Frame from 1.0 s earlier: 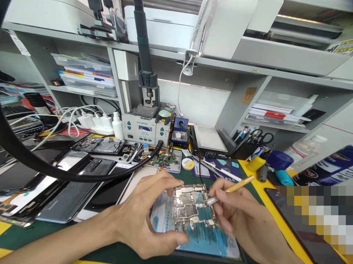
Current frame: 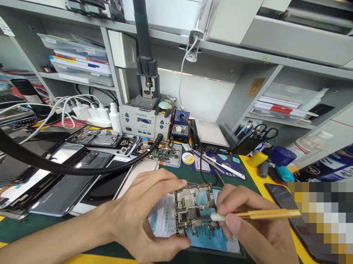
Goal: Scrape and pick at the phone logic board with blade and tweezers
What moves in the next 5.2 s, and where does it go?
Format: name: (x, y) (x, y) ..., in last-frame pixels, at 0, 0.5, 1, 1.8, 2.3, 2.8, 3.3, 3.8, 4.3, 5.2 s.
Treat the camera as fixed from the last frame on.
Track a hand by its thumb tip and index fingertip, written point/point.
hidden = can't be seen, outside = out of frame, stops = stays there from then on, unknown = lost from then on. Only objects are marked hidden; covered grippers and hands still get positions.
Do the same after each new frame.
phone logic board: (194, 209) (195, 208) (196, 217) (193, 214) (192, 212) (194, 217) (197, 222) (193, 217) (189, 208) (182, 202)
gold-handled blade knife: (251, 215) (255, 203) (233, 163) (210, 162) (211, 165) (212, 167) (213, 170) stops
metal tweezers: hidden hidden hidden hidden hidden (223, 155) (232, 152) (231, 158) (251, 168) (225, 234)
left hand: (180, 236)/(183, 184) (181, 233)/(183, 184) (176, 229)/(189, 195) unknown
right hand: (226, 208)/(220, 218) (228, 194)/(224, 201) (218, 161)/(217, 161) (205, 162)/(208, 157) (205, 163)/(208, 158) (215, 153)/(215, 152) (230, 147)/(231, 144) (218, 160)/(219, 157) (224, 170)/(223, 165) (200, 222)/(195, 216)

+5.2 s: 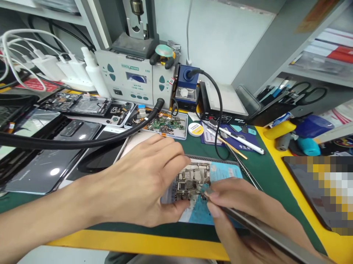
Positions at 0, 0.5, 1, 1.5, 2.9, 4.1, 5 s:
phone logic board: (192, 181) (192, 180) (191, 180) (197, 184) (201, 190) (205, 195) (204, 197)
metal tweezers: (256, 227) (261, 228) (266, 219) outside (334, 252) hidden (340, 245)
left hand: (186, 195)/(185, 172) (188, 196)/(186, 169) (189, 195)/(187, 166) (190, 206)/(197, 165) (193, 215)/(198, 168) (197, 221)/(207, 178) (195, 221)/(208, 180)
right hand: (216, 205)/(212, 201) (214, 203)/(207, 200) (214, 198)/(209, 197) (224, 210)/(229, 225) (235, 208)/(250, 232) (239, 214)/(259, 241) (237, 210)/(256, 238)

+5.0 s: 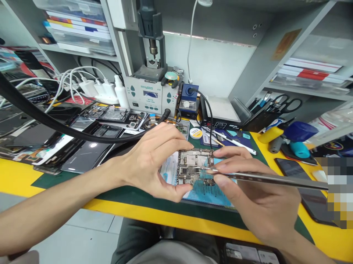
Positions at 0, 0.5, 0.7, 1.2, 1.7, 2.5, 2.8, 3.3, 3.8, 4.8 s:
metal tweezers: (262, 178) (265, 176) (267, 176) (267, 176) (270, 176) (271, 185) (267, 186) (267, 190) (267, 192) (267, 188)
right hand: (218, 177)/(218, 174) (218, 175)/(220, 172) (219, 176)/(221, 173) (219, 175)/(222, 172) (220, 175)/(226, 171) (221, 180)/(225, 173) (221, 179)/(224, 176) (221, 181)/(221, 177) (221, 183)/(221, 179) (221, 180)/(224, 177)

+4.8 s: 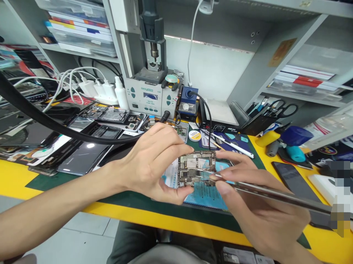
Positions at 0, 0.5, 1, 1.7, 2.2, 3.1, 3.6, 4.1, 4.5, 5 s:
metal tweezers: (265, 192) (265, 196) (264, 196) (265, 183) (256, 170) (266, 209) (265, 212) (255, 221) stops
right hand: (220, 183)/(223, 180) (219, 183)/(219, 179) (216, 182)/(214, 181) (219, 179)/(222, 178) (218, 174)/(222, 170) (221, 188)/(223, 189) (221, 190)/(221, 191) (218, 192)/(213, 199) (218, 191)/(215, 196) (219, 193)/(217, 198)

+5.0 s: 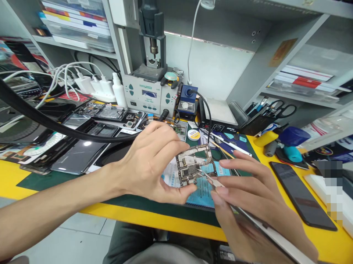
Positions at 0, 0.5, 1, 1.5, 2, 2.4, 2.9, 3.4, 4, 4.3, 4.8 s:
metal tweezers: (254, 220) (251, 222) (236, 225) (244, 221) (242, 218) (241, 218) (242, 218) (241, 219) (233, 219) (230, 218) (230, 220)
left hand: (195, 188)/(189, 152) (196, 187)/(191, 154) (197, 183)/(188, 155) (197, 180)/(186, 154) (198, 183)/(189, 154) (196, 182)/(187, 154) (197, 182)/(186, 152) (196, 182)/(185, 153) (196, 179)/(185, 152) (195, 175)/(185, 153) (193, 173)/(184, 155)
right hand: (218, 193)/(216, 199) (218, 190)/(213, 202) (210, 188)/(206, 202) (217, 190)/(212, 198) (214, 194)/(208, 197) (213, 194)/(208, 196) (214, 193)/(210, 197) (212, 195)/(208, 198) (212, 190)/(205, 196) (209, 190)/(202, 192) (210, 190)/(202, 194)

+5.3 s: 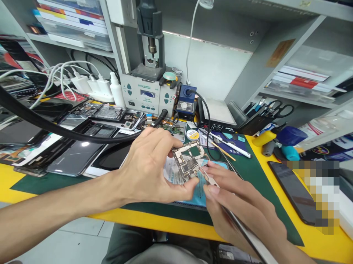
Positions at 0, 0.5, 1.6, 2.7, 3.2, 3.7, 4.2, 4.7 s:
phone logic board: (190, 161) (190, 161) (191, 162) (193, 162) (194, 158) (195, 157) (195, 160) (192, 173)
metal tweezers: (232, 216) (232, 218) (230, 215) (231, 214) (269, 195) (259, 160) (254, 161) (237, 154)
left hand: (193, 174)/(184, 153) (196, 176)/(186, 154) (197, 180)/(186, 154) (196, 180)/(187, 152) (196, 176)/(187, 147) (202, 178)/(188, 149) (199, 186)/(185, 147) (186, 178)/(201, 152)
right hand: (213, 191)/(206, 193) (212, 197)/(204, 191) (198, 197)/(200, 194) (191, 205)/(197, 196) (231, 177)/(242, 171) (222, 151)/(213, 150) (216, 152)/(212, 154) (202, 156)/(198, 160)

